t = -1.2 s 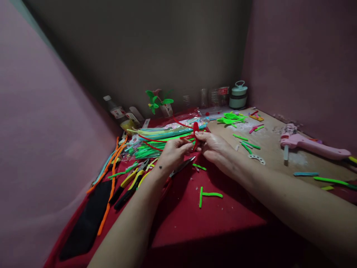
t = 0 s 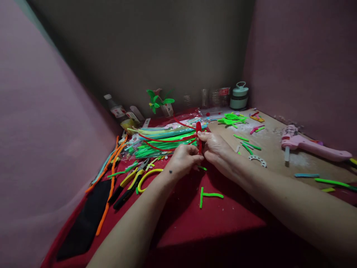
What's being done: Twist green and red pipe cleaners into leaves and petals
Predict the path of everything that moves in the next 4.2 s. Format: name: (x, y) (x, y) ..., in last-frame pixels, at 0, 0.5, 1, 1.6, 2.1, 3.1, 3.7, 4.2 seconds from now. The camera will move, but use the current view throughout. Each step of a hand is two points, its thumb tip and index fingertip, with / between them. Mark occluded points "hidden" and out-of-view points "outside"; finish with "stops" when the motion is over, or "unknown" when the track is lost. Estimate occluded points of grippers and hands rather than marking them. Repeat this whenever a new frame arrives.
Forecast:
red pipe cleaner petal: (199, 138) (195, 140) (191, 137) (186, 140) (186, 141) stops
left hand: (204, 157)/(201, 159) (192, 140)/(190, 145) (177, 130)/(178, 131) (187, 137)/(185, 136) (190, 144)/(187, 144) (186, 147)/(186, 147) stops
right hand: (195, 133)/(201, 133) (192, 138)/(194, 137) (189, 135)/(191, 139) (186, 146)/(187, 147) (189, 148)/(190, 151) (187, 152)/(192, 154) stops

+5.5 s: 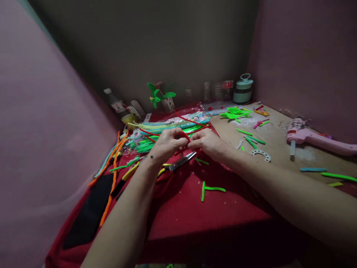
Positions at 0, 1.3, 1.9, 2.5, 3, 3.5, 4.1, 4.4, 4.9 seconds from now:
red pipe cleaner petal: (188, 139) (187, 138) (185, 143) (186, 140) (190, 138) (194, 135) (202, 126) (202, 126) (196, 132)
left hand: (187, 144)/(187, 142) (187, 132)/(183, 136) (181, 128)/(177, 135) (187, 131)/(183, 138) (178, 123)/(179, 129) (188, 133)/(186, 139) (203, 138)/(200, 138) (201, 134)/(199, 140) (185, 128)/(184, 129)
right hand: (189, 148)/(196, 149) (186, 143)/(195, 148) (186, 148)/(192, 150) (185, 144)/(192, 148) (186, 138)/(191, 140) (188, 133)/(195, 136) (198, 125)/(204, 127) (195, 125)/(200, 129) (193, 130)/(195, 135)

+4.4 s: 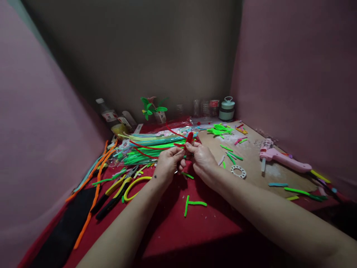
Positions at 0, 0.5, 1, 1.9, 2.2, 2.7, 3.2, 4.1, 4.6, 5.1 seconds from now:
red pipe cleaner petal: (189, 144) (184, 148) (177, 157) (179, 164) (180, 166) (180, 157) (180, 155) (181, 154) (181, 154) (184, 154)
left hand: (188, 151)/(186, 156) (174, 145)/(173, 144) (176, 149)/(176, 152) (179, 152)/(175, 156) (181, 150)/(175, 155) (171, 142)/(173, 150) (180, 160)/(177, 157) (179, 159)/(177, 155) (179, 159)/(177, 155) (180, 160)/(176, 159)
right hand: (183, 142)/(187, 146) (180, 147)/(183, 151) (174, 161)/(179, 164) (174, 162)/(180, 166) (174, 163)/(181, 168) (175, 157)/(183, 163) (179, 152)/(179, 157) (180, 151)/(179, 157) (179, 152)/(182, 156) (181, 154)/(185, 156)

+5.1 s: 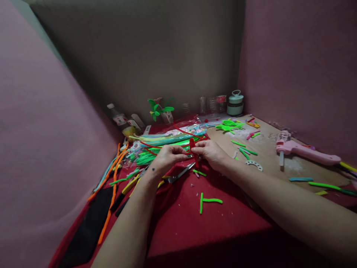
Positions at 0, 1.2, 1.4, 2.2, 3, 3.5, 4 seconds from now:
red pipe cleaner petal: (194, 151) (197, 144) (198, 143) (194, 147) (192, 157) (192, 156) (196, 142)
red-handled scissors: (173, 179) (173, 179) (173, 179) (173, 166) (178, 163) (178, 164) (169, 176)
left hand: (191, 157)/(187, 156) (162, 186)/(162, 188) (162, 191)/(166, 184) (162, 178)/(169, 162) (169, 171)/(176, 160) (169, 171)/(174, 169) (166, 184)/(163, 177)
right hand: (191, 151)/(195, 153) (195, 144)/(197, 143) (196, 143)/(199, 141) (195, 147)/(200, 144) (195, 154)/(200, 148) (193, 155)/(197, 149) (194, 144)/(195, 142)

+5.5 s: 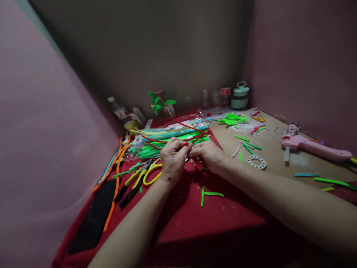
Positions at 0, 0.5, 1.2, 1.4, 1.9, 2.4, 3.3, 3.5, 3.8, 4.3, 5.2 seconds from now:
red pipe cleaner petal: (193, 155) (190, 155) (231, 131) (229, 130) (224, 127) stops
long red pipe cleaner: (189, 127) (189, 127) (189, 127) (189, 127) (186, 126) (192, 113) (194, 141) (189, 146) (196, 172) (194, 169) (195, 168)
left hand: (190, 145)/(188, 149) (182, 139)/(182, 142) (172, 143)/(175, 144) (169, 142)/(172, 143) (168, 145)/(171, 146) (175, 144)/(177, 144) (165, 138)/(166, 138) (167, 138)/(168, 137) (180, 142)/(181, 142) (185, 144)/(188, 142) (185, 146)/(191, 144)
right hand: (190, 156)/(192, 158) (188, 156)/(191, 159) (229, 117)/(227, 117) (212, 122)/(207, 123) (193, 128)/(193, 128) (209, 118)/(209, 119) (206, 130)/(206, 123) (198, 139)/(195, 133) (194, 147)/(192, 144) (191, 151)/(191, 148) (191, 150)/(192, 150)

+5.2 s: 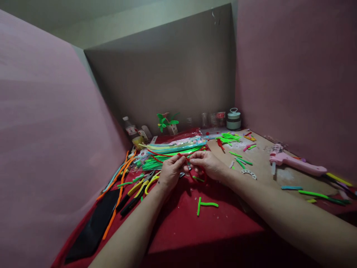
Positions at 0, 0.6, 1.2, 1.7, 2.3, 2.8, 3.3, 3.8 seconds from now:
long red pipe cleaner: (193, 177) (191, 173) (188, 169) (187, 163) (188, 162) (185, 154) (179, 152) (176, 150)
left hand: (185, 158)/(190, 157) (187, 159)/(190, 160) (186, 158)/(186, 165) (181, 155)/(180, 160) (184, 155)/(185, 163) (180, 147)/(179, 152) (191, 157)/(190, 164) (192, 158)/(191, 161)
right hand: (190, 161)/(191, 162) (189, 166)/(190, 168) (188, 168)/(188, 171) (188, 164)/(192, 168) (188, 165)/(186, 169) (190, 162)/(189, 167) stops

